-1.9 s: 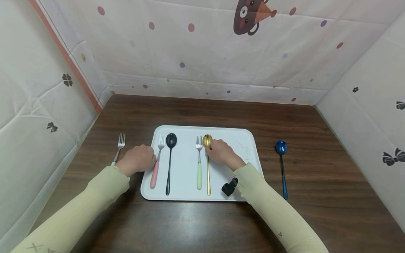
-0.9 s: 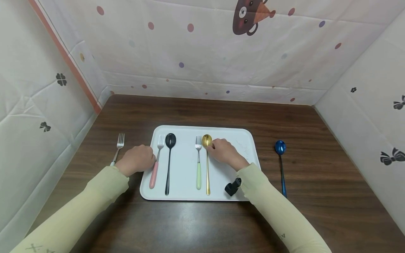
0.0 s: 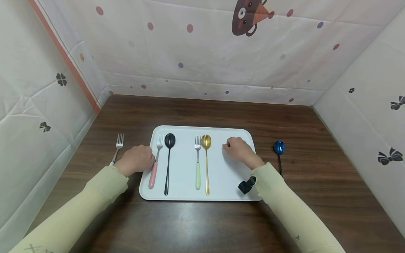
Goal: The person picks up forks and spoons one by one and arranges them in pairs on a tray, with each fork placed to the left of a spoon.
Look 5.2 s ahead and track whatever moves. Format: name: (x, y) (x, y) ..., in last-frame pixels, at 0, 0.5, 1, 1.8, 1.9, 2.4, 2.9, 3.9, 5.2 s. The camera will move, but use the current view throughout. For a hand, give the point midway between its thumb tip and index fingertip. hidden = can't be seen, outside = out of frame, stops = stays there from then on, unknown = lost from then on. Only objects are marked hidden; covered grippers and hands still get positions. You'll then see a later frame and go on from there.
right hand: (228, 149) (236, 148) (243, 147) (251, 148) (252, 148) stops

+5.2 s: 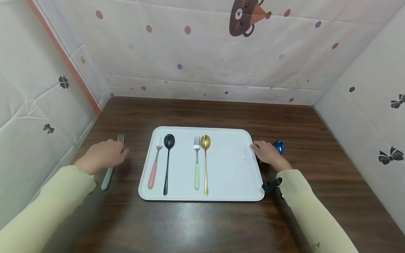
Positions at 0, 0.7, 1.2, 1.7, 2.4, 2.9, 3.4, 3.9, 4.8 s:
fork with light blue handle: (113, 163) (113, 163) (113, 162) (113, 163) (118, 161) (125, 156) (130, 154) (135, 152) (141, 151)
left hand: (123, 155) (112, 163) (110, 167) (110, 168) (115, 166) (123, 162) (129, 159) (133, 159) (139, 156)

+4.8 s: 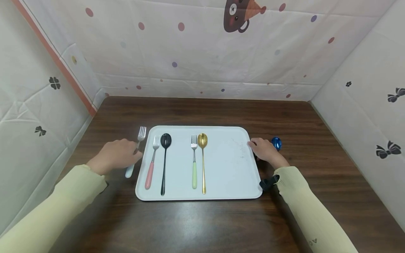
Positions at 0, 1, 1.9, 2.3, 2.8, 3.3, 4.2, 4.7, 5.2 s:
fork with light blue handle: (136, 152) (142, 150) (151, 151) (156, 150) (159, 150) (163, 150) (171, 151) (178, 151) (183, 153)
left hand: (135, 157) (141, 155) (151, 155) (153, 155) (158, 155) (161, 155) (170, 156) (176, 156) (181, 157)

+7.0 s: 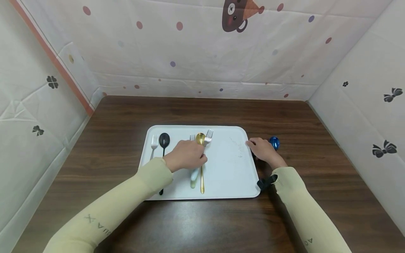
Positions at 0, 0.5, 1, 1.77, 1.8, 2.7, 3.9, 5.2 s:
fork with light blue handle: (202, 155) (209, 156) (215, 157) (224, 158) (224, 158) (228, 160) (233, 159) (234, 159)
left hand: (200, 160) (208, 160) (215, 160) (225, 162) (225, 162) (231, 163) (237, 162) (238, 163)

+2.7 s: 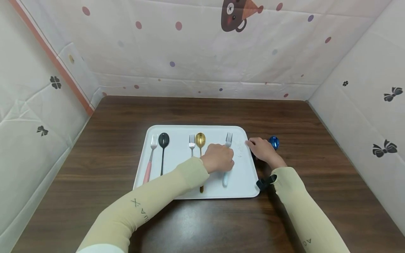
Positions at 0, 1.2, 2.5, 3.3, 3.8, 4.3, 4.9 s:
left hand: (230, 163) (237, 162) (237, 163) (235, 162) (231, 160) (225, 154) (215, 151)

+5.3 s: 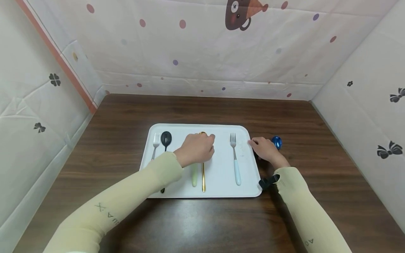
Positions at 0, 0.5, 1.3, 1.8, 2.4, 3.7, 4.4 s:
left hand: (211, 147) (201, 144) (177, 143) (166, 143) (147, 141) (144, 154) (145, 155)

